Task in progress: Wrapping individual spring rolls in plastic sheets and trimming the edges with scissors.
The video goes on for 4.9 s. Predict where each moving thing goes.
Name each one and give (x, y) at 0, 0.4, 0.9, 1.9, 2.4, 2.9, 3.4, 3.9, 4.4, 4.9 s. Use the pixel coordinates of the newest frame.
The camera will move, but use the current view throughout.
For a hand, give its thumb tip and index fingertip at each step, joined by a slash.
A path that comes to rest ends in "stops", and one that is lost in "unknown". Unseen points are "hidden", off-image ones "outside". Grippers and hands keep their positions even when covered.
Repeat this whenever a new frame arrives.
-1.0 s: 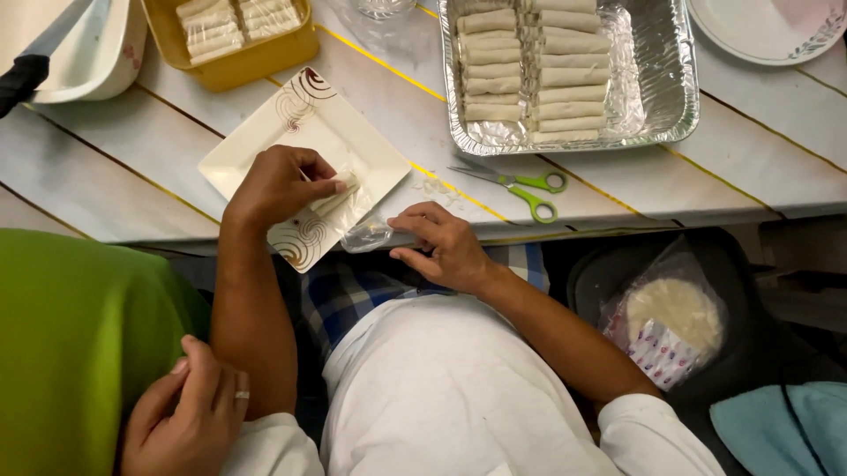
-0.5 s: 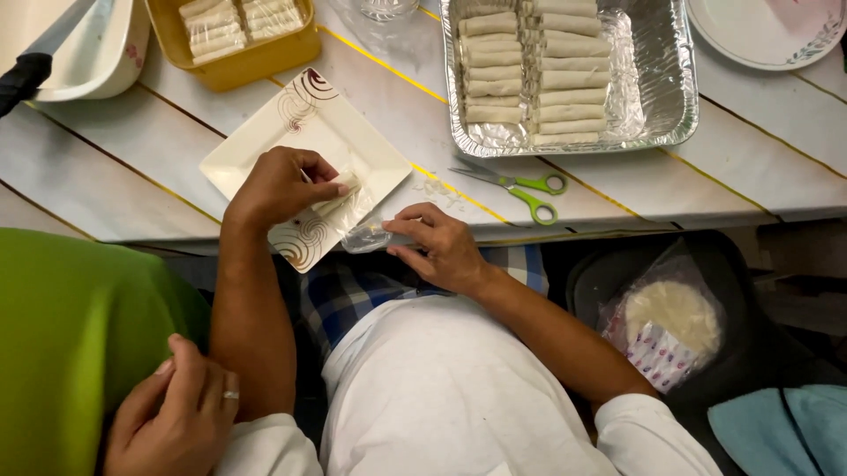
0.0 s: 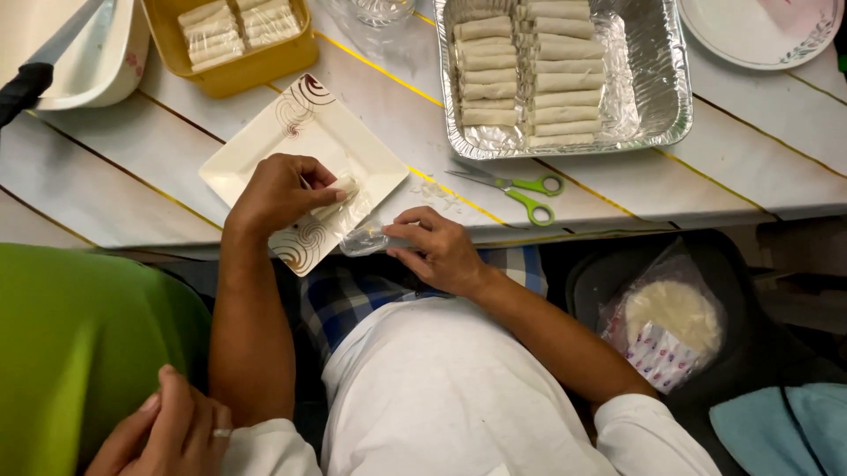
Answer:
white spring roll: (333, 197) (332, 196) (375, 181) (403, 205) (405, 212) (398, 216) (404, 220) (407, 225) (411, 225) (414, 229)
left hand: (333, 202)/(331, 189) (334, 196)/(332, 183) (367, 175)/(364, 173) (396, 207)/(395, 192) (406, 217)/(396, 205) (400, 220)/(390, 210) (410, 224)/(397, 214) (415, 229)/(395, 219) (420, 230)/(403, 209) (423, 234)/(410, 217)
right hand: (390, 247)/(385, 233) (389, 253)/(387, 234) (419, 233)/(422, 197) (439, 229)/(448, 213) (436, 225)/(442, 210) (441, 228)/(450, 211) (431, 231)/(434, 217) (439, 236)/(444, 216) (437, 232)/(444, 224) (432, 239)/(435, 214)

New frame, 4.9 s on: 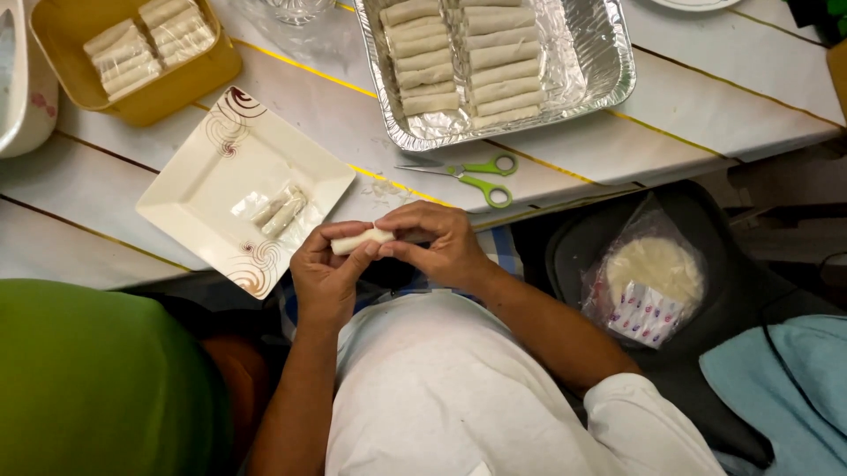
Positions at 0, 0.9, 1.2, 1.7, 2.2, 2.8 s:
white spring roll: (363, 241) (365, 240) (366, 246) (370, 251) (307, 230) (278, 208)
left hand: (374, 243)/(359, 228) (371, 247)/(362, 228) (373, 248)/(367, 231) (374, 252)/(374, 235) (313, 235)/(305, 222) (280, 208)/(271, 205)
right hand: (381, 249)/(380, 223) (385, 248)/(380, 209) (381, 250)/(381, 229) (386, 252)/(380, 232) (388, 256)/(382, 214) (398, 243)/(393, 210)

